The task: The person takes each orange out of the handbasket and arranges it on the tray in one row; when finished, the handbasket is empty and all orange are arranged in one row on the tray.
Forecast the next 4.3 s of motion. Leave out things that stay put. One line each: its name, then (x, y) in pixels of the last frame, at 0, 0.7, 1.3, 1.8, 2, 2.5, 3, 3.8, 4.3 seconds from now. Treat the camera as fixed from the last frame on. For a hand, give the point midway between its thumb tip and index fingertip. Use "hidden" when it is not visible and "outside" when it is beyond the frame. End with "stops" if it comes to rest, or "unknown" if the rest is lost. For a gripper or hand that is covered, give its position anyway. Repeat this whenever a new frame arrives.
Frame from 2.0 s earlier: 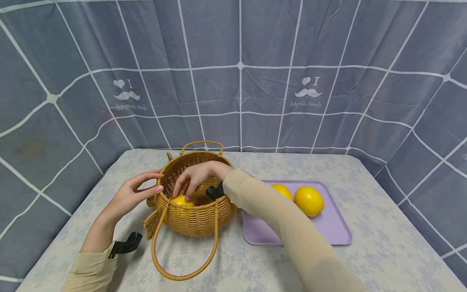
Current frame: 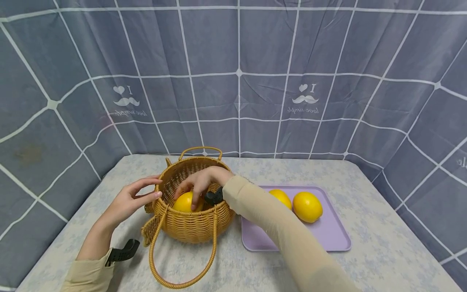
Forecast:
yellow-orange citrus fruit: (188, 204) (189, 189) (230, 164) (273, 164) (291, 167) (325, 179) (333, 196) (331, 204) (328, 206)
right hand: (180, 205) (184, 184) (231, 158) (277, 161) (296, 165) (330, 178) (338, 195) (334, 202) (331, 206)

